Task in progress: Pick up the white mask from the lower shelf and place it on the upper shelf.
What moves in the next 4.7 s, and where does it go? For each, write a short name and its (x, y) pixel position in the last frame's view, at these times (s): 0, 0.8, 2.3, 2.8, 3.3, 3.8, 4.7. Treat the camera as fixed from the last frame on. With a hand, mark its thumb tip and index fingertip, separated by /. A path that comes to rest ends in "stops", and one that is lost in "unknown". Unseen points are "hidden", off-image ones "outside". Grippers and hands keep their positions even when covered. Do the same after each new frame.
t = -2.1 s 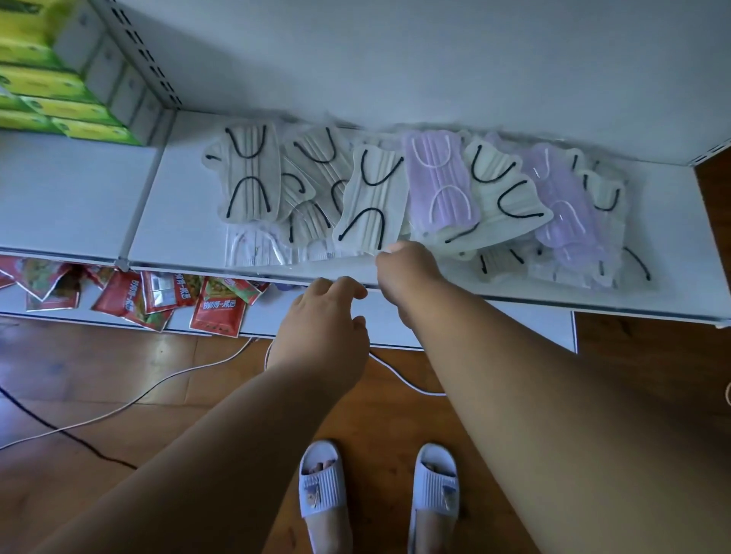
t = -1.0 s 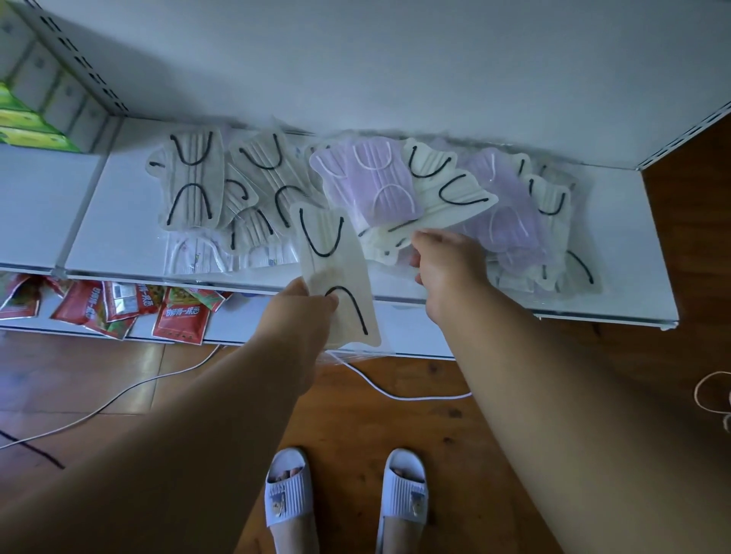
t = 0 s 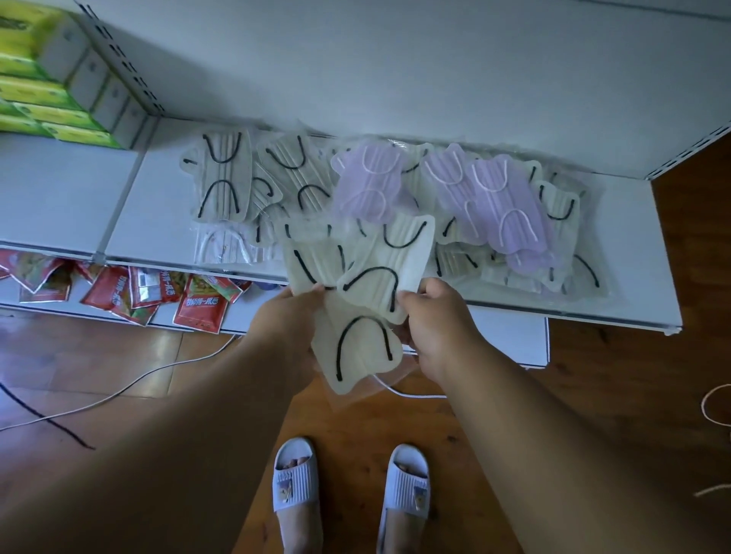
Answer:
white masks with black loops: (348, 303) (345, 317) (448, 298) (450, 304) (462, 297) (497, 356) outside
left hand: (324, 288)/(330, 282) (322, 313)/(325, 305) (465, 293)/(460, 281) (465, 298)/(461, 285) (477, 296)/(472, 282) (515, 368)/(515, 354) unknown
right hand: (398, 294)/(398, 302) (358, 304)/(358, 311) (574, 267)/(587, 257) (527, 276)/(536, 268) (588, 273)/(595, 286) (536, 429)/(548, 406) unknown

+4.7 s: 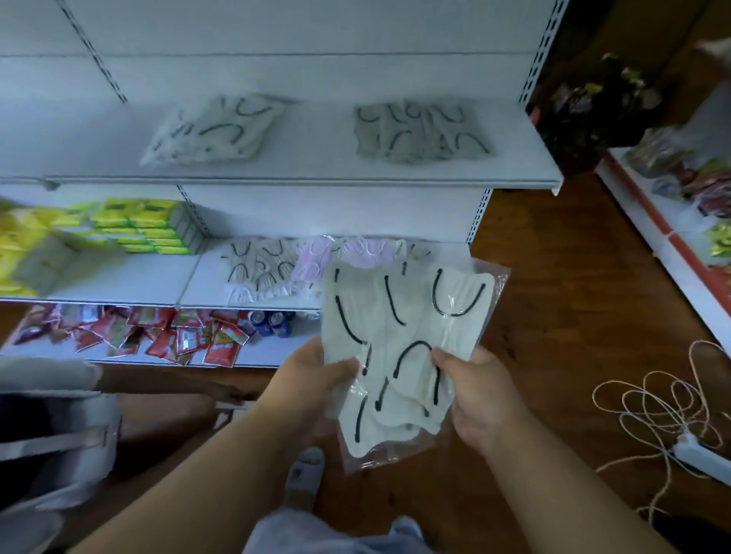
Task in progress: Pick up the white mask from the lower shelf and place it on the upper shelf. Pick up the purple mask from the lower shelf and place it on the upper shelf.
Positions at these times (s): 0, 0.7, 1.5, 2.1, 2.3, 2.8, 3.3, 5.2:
white masks with black loops: (400, 348) (258, 263) (222, 110) (221, 126) (218, 133) stops
purple masks with white loops: (371, 251) (371, 251) (371, 251) (371, 251) (371, 251) (371, 251) (371, 251) (352, 275)
left hand: (356, 365)/(359, 351) (191, 240)/(202, 247) (154, 79)/(162, 88) (185, 119)/(185, 108) (207, 167)/(208, 153) (320, 290)/(323, 277) (348, 310)/(351, 301) (348, 263)/(353, 278)
right hand: (428, 351)/(422, 338) (271, 247)/(262, 228) (215, 96)/(229, 100) (214, 117)/(221, 105) (235, 131)/(238, 119) (348, 263)/(347, 253) (383, 300)/(372, 283) (362, 285)/(359, 283)

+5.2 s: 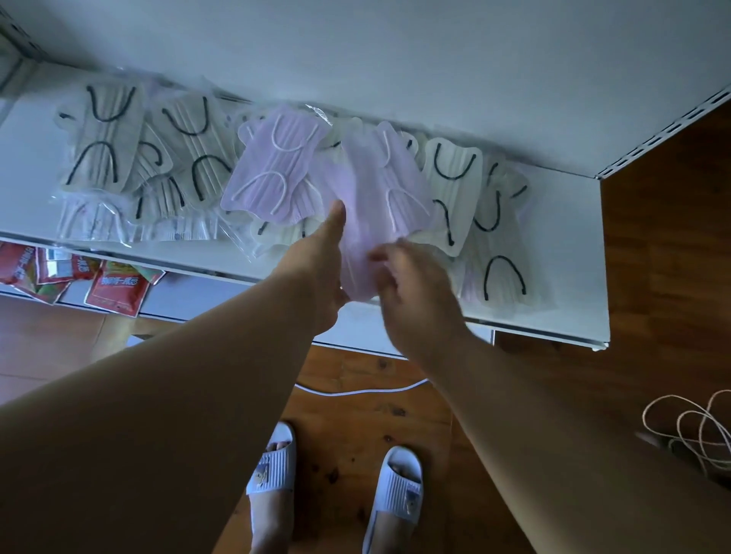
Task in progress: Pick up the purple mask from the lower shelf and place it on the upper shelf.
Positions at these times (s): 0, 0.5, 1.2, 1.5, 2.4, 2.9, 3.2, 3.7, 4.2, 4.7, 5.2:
purple masks with white loops: (360, 223) (312, 230) (185, 239) (190, 228) (194, 244) (220, 341) (285, 454) hidden hidden hidden hidden
left hand: (357, 201)/(362, 232) (307, 237)/(309, 243) (190, 251)/(183, 260) (181, 233)/(182, 239) (207, 224)/(234, 257) (239, 361)/(245, 348) (283, 492)/(282, 449) unknown
right hand: (384, 263)/(374, 250) (394, 232)/(393, 215) (258, 228)/(265, 204) (274, 192)/(276, 207) (238, 282)/(240, 279) (250, 384)/(261, 349) (315, 457)/(356, 424) unknown

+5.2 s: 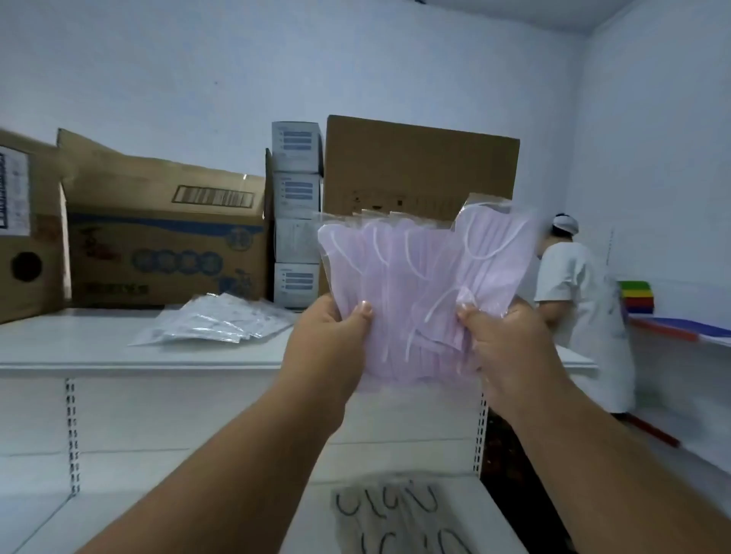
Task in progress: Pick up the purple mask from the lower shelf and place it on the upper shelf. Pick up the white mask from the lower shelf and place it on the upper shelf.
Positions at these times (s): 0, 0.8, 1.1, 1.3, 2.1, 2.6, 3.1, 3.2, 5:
purple masks with white loops: (417, 295) (432, 314) (423, 318) (423, 318) hidden hidden hidden hidden hidden
left hand: (364, 298)/(370, 298) (393, 307)/(377, 292) (377, 309)/(374, 292) (296, 383)/(293, 352) outside outside outside outside outside
right hand: (453, 299)/(459, 300) (429, 315)/(434, 288) (395, 294)/(407, 288) (320, 325)/(333, 321) outside outside outside outside outside

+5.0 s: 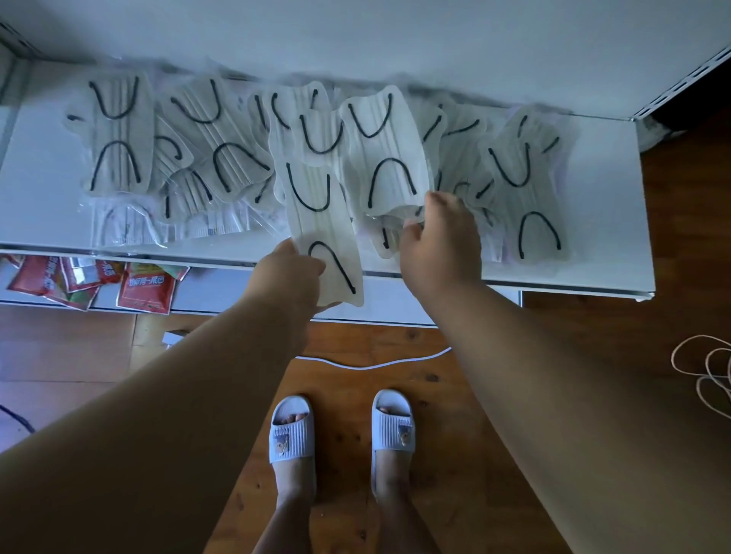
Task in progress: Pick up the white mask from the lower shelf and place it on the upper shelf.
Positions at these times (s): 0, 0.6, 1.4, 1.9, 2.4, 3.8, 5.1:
white masks with black loops: (322, 228) (307, 219) (234, 219) (225, 217) (208, 211) (287, 535) hidden
left hand: (322, 261)/(311, 240) (321, 251)/(315, 243) (253, 253)/(253, 251) (231, 233)/(242, 244) (228, 205)/(237, 226) outside/(244, 552) unknown
right hand: (415, 216)/(427, 198) (379, 238)/(384, 204) (314, 252)/(323, 212) (295, 253)/(300, 212) (258, 264)/(273, 265) (321, 551)/(334, 504) unknown

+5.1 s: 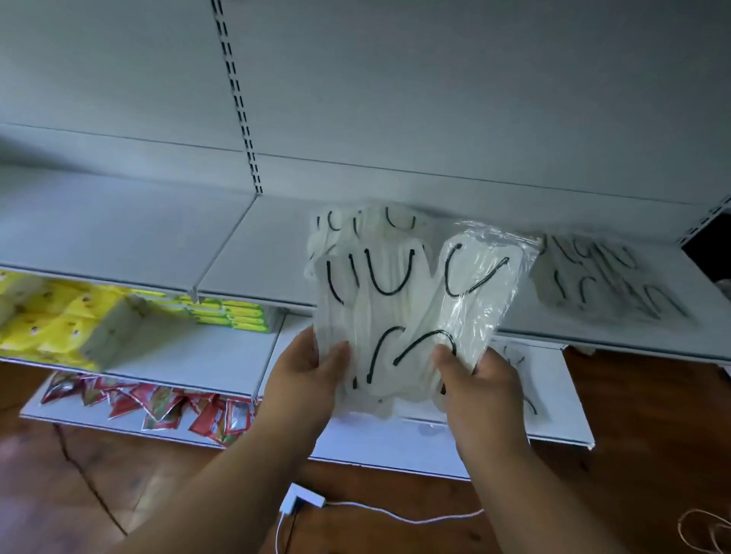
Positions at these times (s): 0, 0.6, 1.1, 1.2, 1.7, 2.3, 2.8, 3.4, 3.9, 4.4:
white masks with black loops: (405, 323) (377, 236) (368, 246) (368, 246) (368, 246) hidden hidden hidden hidden hidden
gray masks with black loops: (513, 389) (513, 389) (513, 389) (513, 389) (513, 389) (513, 389) (513, 389) (509, 391) (459, 393) (464, 391)
left hand: (341, 346)/(349, 335) (343, 244)/(324, 242) (362, 269)/(357, 246) (360, 286)/(360, 264) (316, 426)/(325, 409) (495, 469)/(493, 447) (506, 450)/(505, 436) (489, 424)/(490, 421) (471, 410)/(464, 407) (467, 391)/(470, 404)
right hand: (439, 345)/(443, 369) (404, 239)/(422, 231) (400, 244)/(409, 235) (400, 256)/(407, 247) (367, 373)/(368, 371) (537, 452)/(534, 439) (521, 432)/(518, 408) (514, 431)/(515, 412) (497, 402)/(492, 386) (483, 413)/(477, 403)

